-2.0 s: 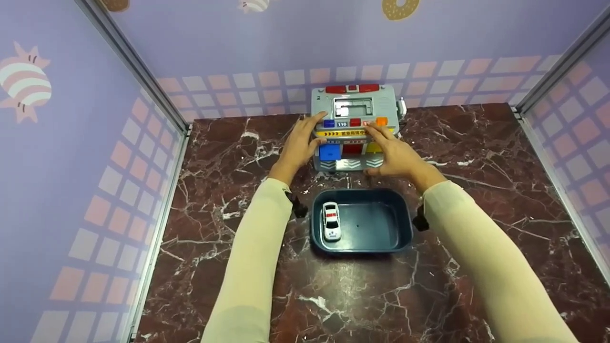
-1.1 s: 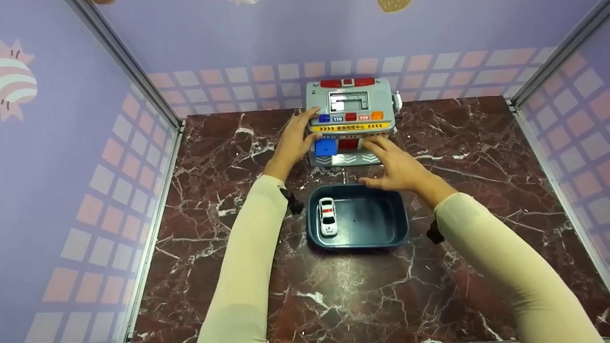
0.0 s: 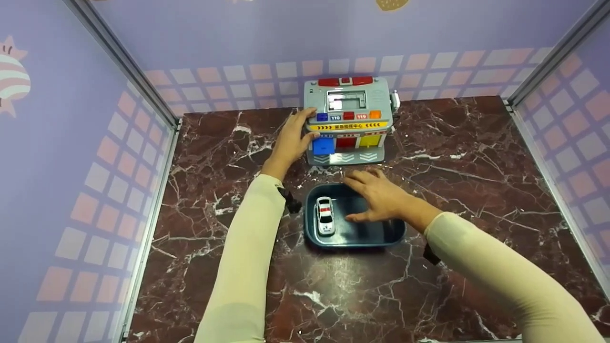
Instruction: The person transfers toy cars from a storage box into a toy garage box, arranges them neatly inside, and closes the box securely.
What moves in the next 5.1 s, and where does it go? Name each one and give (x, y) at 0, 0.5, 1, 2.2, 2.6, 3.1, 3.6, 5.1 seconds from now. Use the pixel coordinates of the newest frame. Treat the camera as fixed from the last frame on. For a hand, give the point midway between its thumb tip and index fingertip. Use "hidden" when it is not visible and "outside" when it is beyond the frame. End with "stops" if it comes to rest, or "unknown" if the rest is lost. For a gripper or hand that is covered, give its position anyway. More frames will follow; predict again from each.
white toy police car: (324, 215) (324, 215) (324, 215) (325, 216) (326, 216) (332, 212) (335, 205) (338, 175)
right hand: (341, 195) (332, 201) (327, 207) (321, 213) (322, 213) (327, 209) (330, 202) (333, 175)

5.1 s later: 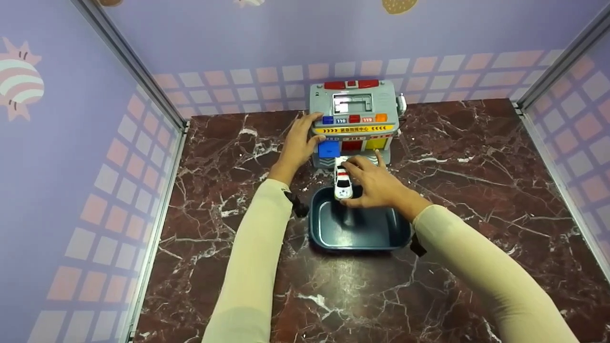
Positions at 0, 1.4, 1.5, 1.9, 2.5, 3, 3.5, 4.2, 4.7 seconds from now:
white toy police car: (343, 178) (339, 171) (340, 170) (335, 170) (331, 168) stops
right hand: (339, 178) (335, 165) (335, 164) (332, 164) (328, 164) stops

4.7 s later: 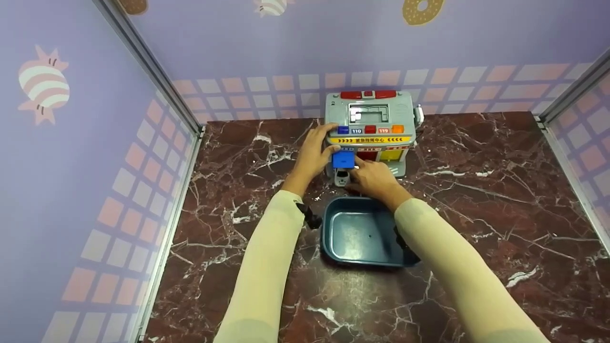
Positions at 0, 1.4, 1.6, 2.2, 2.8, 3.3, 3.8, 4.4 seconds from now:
right hand: (341, 174) (348, 167) (345, 161) (344, 159) stops

